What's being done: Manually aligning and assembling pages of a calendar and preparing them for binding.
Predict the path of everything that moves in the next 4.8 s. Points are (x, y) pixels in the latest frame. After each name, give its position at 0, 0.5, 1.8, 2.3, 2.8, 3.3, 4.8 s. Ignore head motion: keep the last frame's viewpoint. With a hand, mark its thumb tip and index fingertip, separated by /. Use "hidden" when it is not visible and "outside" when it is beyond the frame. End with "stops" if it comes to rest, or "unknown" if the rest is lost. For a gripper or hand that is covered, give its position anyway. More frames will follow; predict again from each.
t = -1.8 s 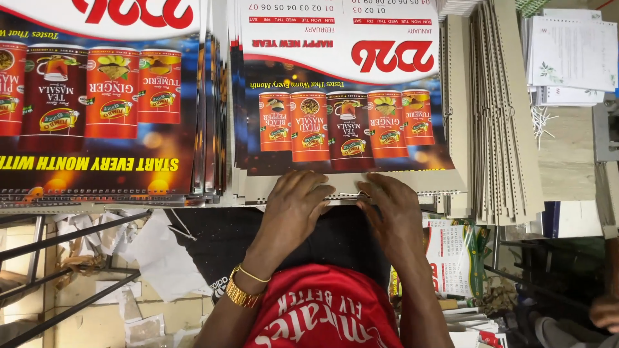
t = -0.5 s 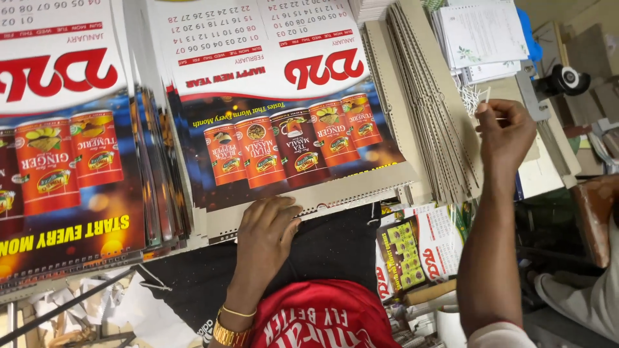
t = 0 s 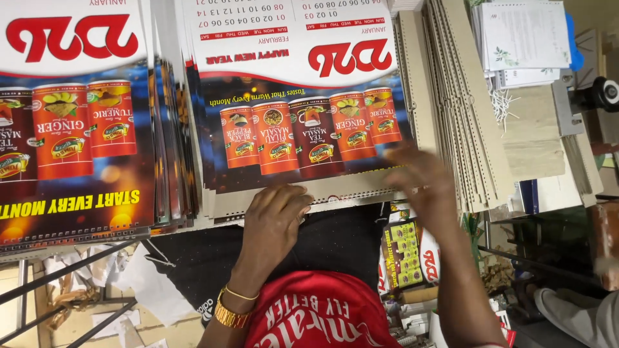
perforated grey cardboard strip: (311, 191) (318, 188) (302, 196) (311, 194) (312, 193) (316, 184) (293, 167)
small white binding wire piece: hidden hidden (318, 196) (322, 190) (327, 184) hidden hidden
left hand: (310, 208)/(311, 200) (332, 195)/(331, 191) (324, 204)/(317, 190) (306, 198)/(320, 194) (314, 196)/(320, 191) (307, 195)/(320, 181) (391, 262)/(407, 222)
right hand: (392, 171)/(398, 156) (341, 197)/(339, 190) (330, 201)/(335, 201) (428, 114)/(422, 119) (324, 195)/(329, 193) (600, 241)/(593, 254) (537, 249)/(500, 254)

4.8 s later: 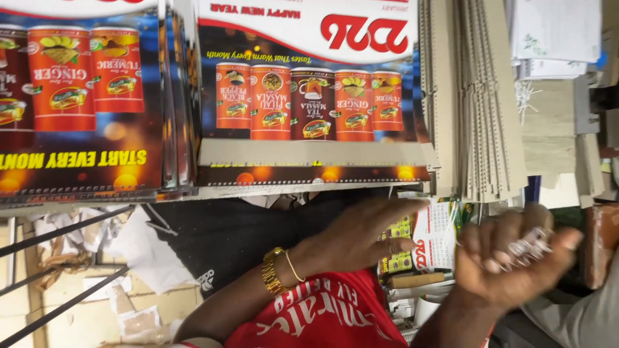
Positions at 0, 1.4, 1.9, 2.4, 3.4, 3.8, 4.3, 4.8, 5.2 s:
bunch of white wire binding loops: (524, 249) (310, 206) (326, 215) (329, 219) (320, 214) (330, 218) (323, 245) (300, 245) (300, 196)
left hand: (410, 244)/(426, 206) (300, 208)/(306, 200) (309, 202)/(314, 212) (332, 195)/(339, 200) (321, 190)/(331, 188) (333, 204)/(332, 185) (324, 230)/(325, 216) (303, 226)/(302, 225) (275, 216)/(273, 208)
right hand: (572, 239)/(529, 242) (327, 211)/(315, 235) (329, 219)/(335, 230) (327, 220)/(332, 211) (316, 210)/(308, 182) (306, 232)/(311, 197) (310, 258)/(308, 221) (299, 250)/(292, 224) (288, 199)/(296, 210)

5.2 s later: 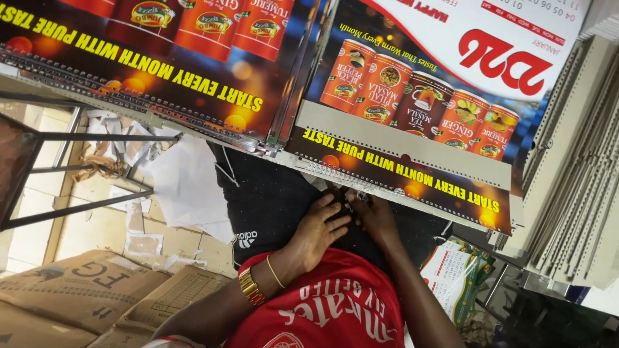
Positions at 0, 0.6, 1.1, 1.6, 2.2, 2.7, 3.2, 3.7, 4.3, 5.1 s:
perforated grey cardboard strip: (404, 145) (404, 145) (409, 145) (395, 168) (586, 135) (567, 136) (565, 146) stops
2026 spice calendar pages: (443, 46) (443, 46) (443, 46) (443, 46) (443, 46) (443, 46) (443, 46) (446, 40) (429, 38) (428, 38)
left hand: (338, 208)/(332, 198) (361, 216)/(367, 207) (378, 168)/(368, 128) (373, 177)/(373, 148) (355, 177)/(366, 169) (352, 177)/(365, 173) (375, 183)/(379, 173) (415, 207)/(423, 191) (524, 147)/(571, 157) (533, 140)/(557, 144)
right hand: (349, 195)/(351, 208) (347, 216)/(343, 206) (430, 172)/(452, 139) (433, 237)/(449, 197) (544, 197)/(581, 203) (534, 181)/(561, 189) (477, 220)/(504, 195) (544, 224)/(523, 240) (531, 241)/(529, 236) (528, 239)/(542, 230)

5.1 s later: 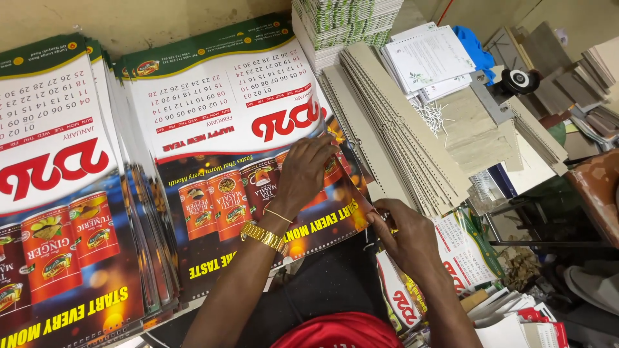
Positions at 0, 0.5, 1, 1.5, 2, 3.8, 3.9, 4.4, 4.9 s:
left hand: (325, 156)/(339, 148) (312, 156)/(307, 131) (317, 153)/(300, 131) (310, 150)/(298, 129) (314, 149)/(300, 131) (314, 155)/(301, 130) (313, 155)/(302, 131) (306, 157)/(302, 137) (341, 168)/(363, 159)
right hand: (369, 218)/(375, 204) (377, 245)/(375, 220) (355, 258)/(340, 205) (337, 288)/(323, 244) (295, 294)/(293, 263) (213, 317)/(227, 317) (231, 306)/(247, 297) (390, 209)/(376, 219) (370, 216)/(378, 226)

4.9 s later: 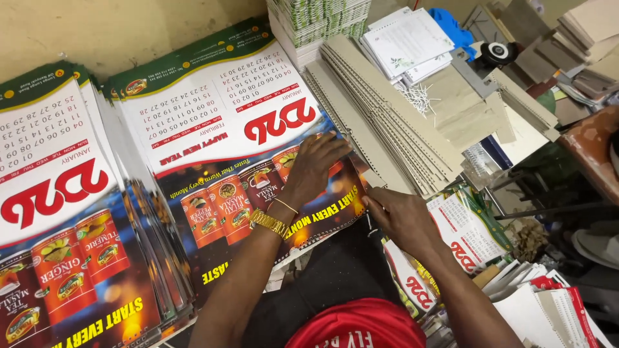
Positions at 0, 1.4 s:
left hand: (331, 158)/(351, 147) (304, 147)/(298, 130)
right hand: (363, 199)/(373, 208) (390, 204)/(368, 207)

